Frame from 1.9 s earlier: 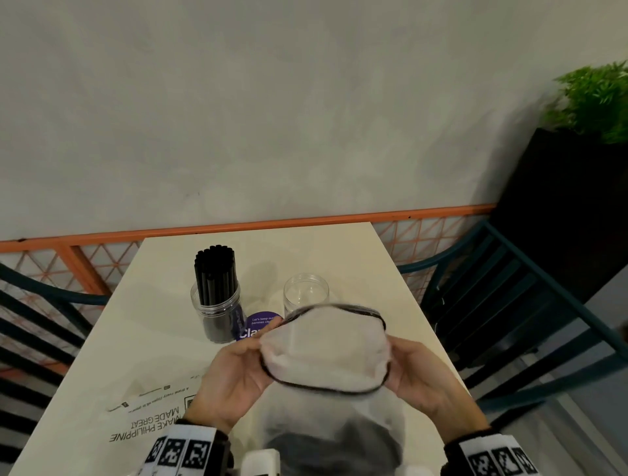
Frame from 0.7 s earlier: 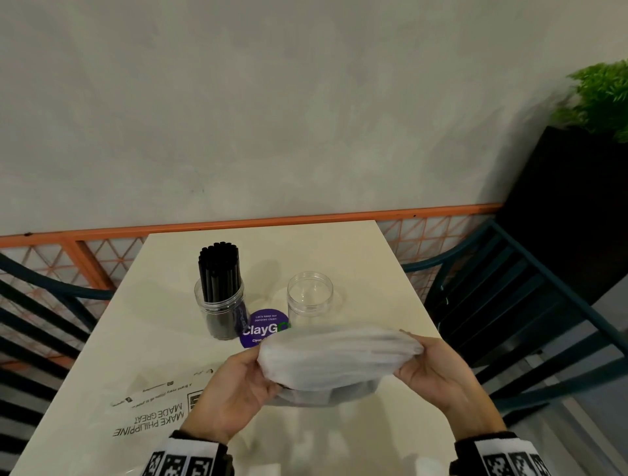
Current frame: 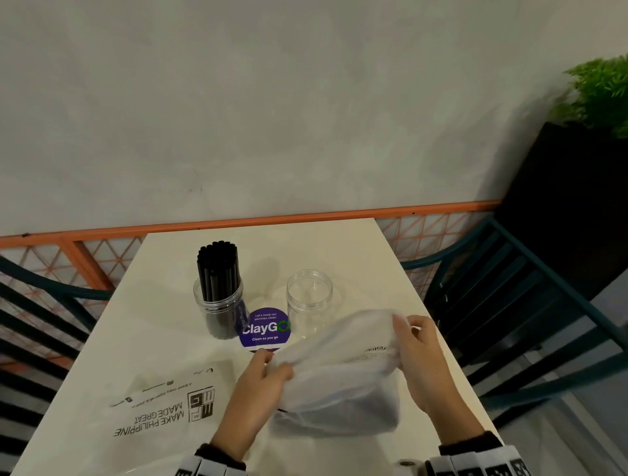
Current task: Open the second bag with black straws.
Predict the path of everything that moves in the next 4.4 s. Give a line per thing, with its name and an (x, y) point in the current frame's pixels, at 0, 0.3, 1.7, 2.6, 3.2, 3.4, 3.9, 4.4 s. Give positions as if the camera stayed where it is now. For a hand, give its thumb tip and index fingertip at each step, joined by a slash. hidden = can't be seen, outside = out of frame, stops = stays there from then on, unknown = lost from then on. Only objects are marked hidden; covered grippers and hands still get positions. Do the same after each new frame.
translucent white plastic bag: (339, 375) (327, 371) (324, 388) (312, 401) (332, 401) (320, 406) stops
bundle of thin black straws: (336, 414) (325, 418) (323, 402) (311, 430) (328, 405) (320, 420) (320, 411) (318, 410)
left hand: (289, 366)/(286, 365) (284, 348)/(279, 365) (269, 378)/(281, 386) (256, 380)/(255, 393) (260, 386)/(269, 394) (271, 401)/(268, 409) (257, 410)/(276, 418) (266, 425)/(279, 381)
right hand: (393, 315)/(396, 320) (377, 345)/(373, 326) (378, 373)/(384, 369) (373, 382)/(370, 381) (393, 382)/(387, 388) (380, 396)/(386, 388) (370, 397)/(364, 408) (369, 413)/(358, 375)

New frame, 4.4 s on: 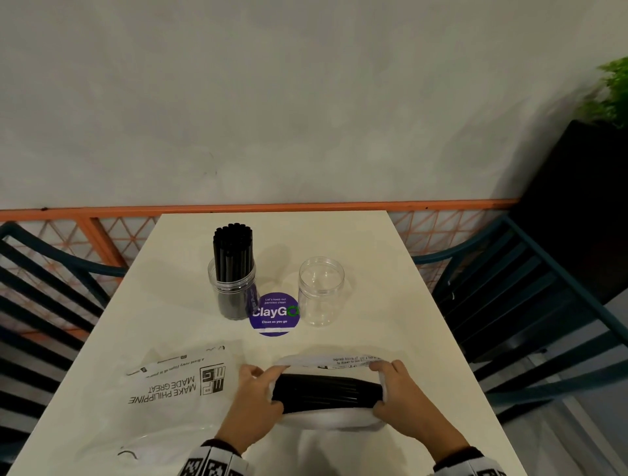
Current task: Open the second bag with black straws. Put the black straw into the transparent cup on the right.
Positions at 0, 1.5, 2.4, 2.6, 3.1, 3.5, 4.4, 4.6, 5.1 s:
translucent white plastic bag: (328, 393) (329, 381) (330, 378) (326, 377) (329, 375) (314, 384) (306, 390) (304, 394) (319, 386)
bundle of thin black straws: (327, 393) (331, 384) (344, 374) (344, 373) (346, 372) (341, 368) (334, 368) (339, 372) (334, 350)
left hand: (276, 402)/(289, 362) (284, 343)/(285, 350) (305, 368)/(310, 356) (301, 351)/(304, 349) (314, 356)/(317, 346) (295, 348)/(304, 336) (293, 350)/(303, 334) (284, 353)/(292, 350) (291, 361)/(292, 347)
right hand: (376, 398)/(367, 362) (322, 368)/(326, 338) (331, 356)/(339, 341) (332, 366)/(334, 339) (334, 366)/(341, 334) (324, 375)/(343, 330) (318, 427)/(325, 344) (322, 427)/(322, 358) (334, 393)/(335, 364)

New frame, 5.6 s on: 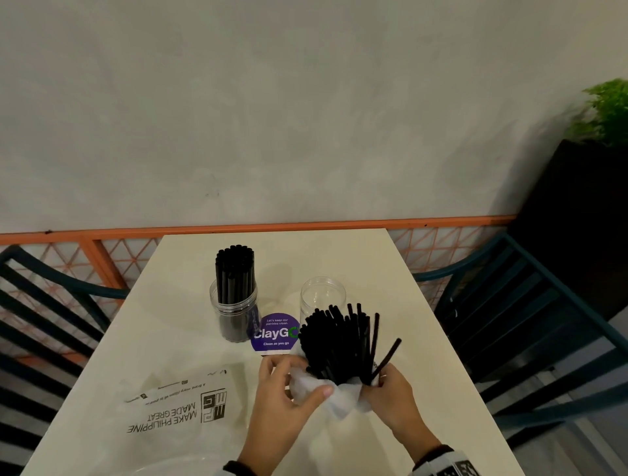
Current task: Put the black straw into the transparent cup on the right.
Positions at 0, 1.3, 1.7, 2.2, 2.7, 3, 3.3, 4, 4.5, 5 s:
translucent white plastic bag: (334, 395) (325, 395) (327, 386) (342, 415) (340, 413) (335, 413) (355, 389) (409, 273) (387, 242) (366, 229)
bundle of thin black straws: (339, 351) (308, 343) (318, 337) (343, 364) (353, 362) (339, 380) (344, 355) (367, 278) (352, 274) (340, 279)
left hand: (333, 393)/(314, 366) (335, 387)/(300, 342) (349, 392)/(310, 340) (357, 357)/(335, 307) (367, 347)/(371, 327) (361, 340)/(363, 342) (344, 321)/(355, 311) (364, 311)/(332, 254) (353, 294)/(318, 268) (348, 291)/(316, 295)
right hand: (357, 386)/(367, 380) (342, 378)/(343, 376) (341, 369)/(331, 364) (356, 384)/(343, 380) (356, 389)/(344, 388) (353, 401)/(340, 383) (375, 377)/(368, 363) (409, 280)/(401, 264) (379, 267)/(370, 251) (347, 262)/(341, 251)

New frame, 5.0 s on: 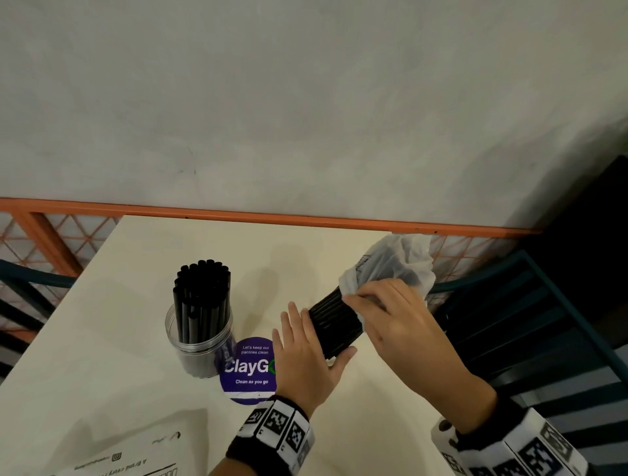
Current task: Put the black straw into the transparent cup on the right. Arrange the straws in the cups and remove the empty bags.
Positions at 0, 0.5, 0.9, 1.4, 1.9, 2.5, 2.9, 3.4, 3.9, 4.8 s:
translucent white plastic bag: (392, 270) (353, 273) (458, 247) outside outside outside outside outside outside outside
bundle of thin black straws: (341, 316) (329, 331) (329, 324) stops
left hand: (353, 340)/(308, 329) (352, 355)/(304, 307) (351, 365)/(292, 303) (318, 456)/(319, 438) outside outside outside outside outside outside/(210, 429)
right hand: (362, 315)/(353, 295) (354, 341)/(329, 317) (436, 289)/(440, 232) outside/(393, 437) outside outside outside outside outside (355, 431)/(349, 430)

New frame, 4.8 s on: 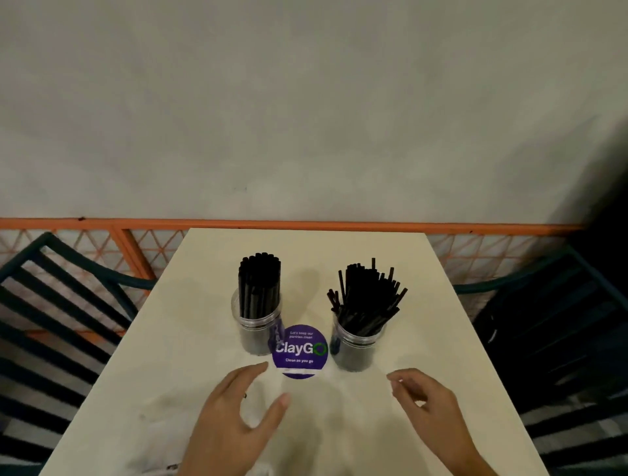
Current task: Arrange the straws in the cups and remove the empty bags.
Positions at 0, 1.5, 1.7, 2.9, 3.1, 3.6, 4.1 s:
bundle of thin black straws: (363, 306) (363, 293) (363, 296) (362, 304) stops
left hand: (292, 414)/(275, 366) (386, 305)/(361, 273) (385, 310)/(364, 276) (276, 315)/(263, 304) (274, 308)/(234, 270) (273, 299)/(252, 258) (273, 303)/(252, 258)
right hand: (392, 389)/(386, 384) (352, 294)/(353, 270) (346, 312)/(349, 277) (308, 370)/(310, 351) (265, 331)/(294, 284) (239, 302)/(256, 255) (238, 307)/(253, 261)

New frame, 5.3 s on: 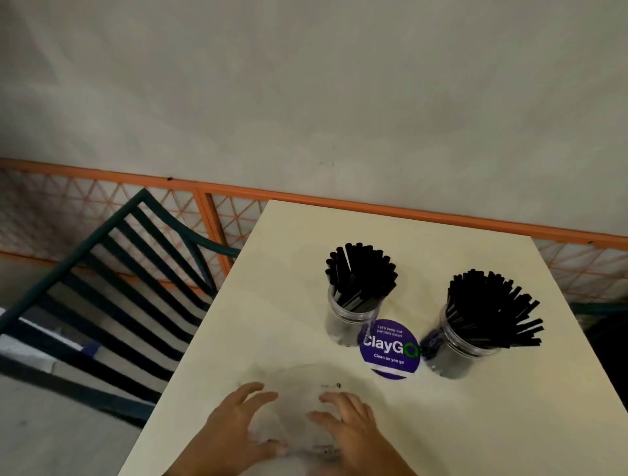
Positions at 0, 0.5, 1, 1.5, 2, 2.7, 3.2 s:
translucent white plastic bag: (294, 417) (286, 470) outside outside outside outside outside
left hand: (288, 456)/(289, 389) (266, 426)/(263, 430) outside outside outside outside outside
right hand: (300, 457)/(302, 417) (301, 428)/(302, 418) outside outside/(276, 474) outside outside unknown

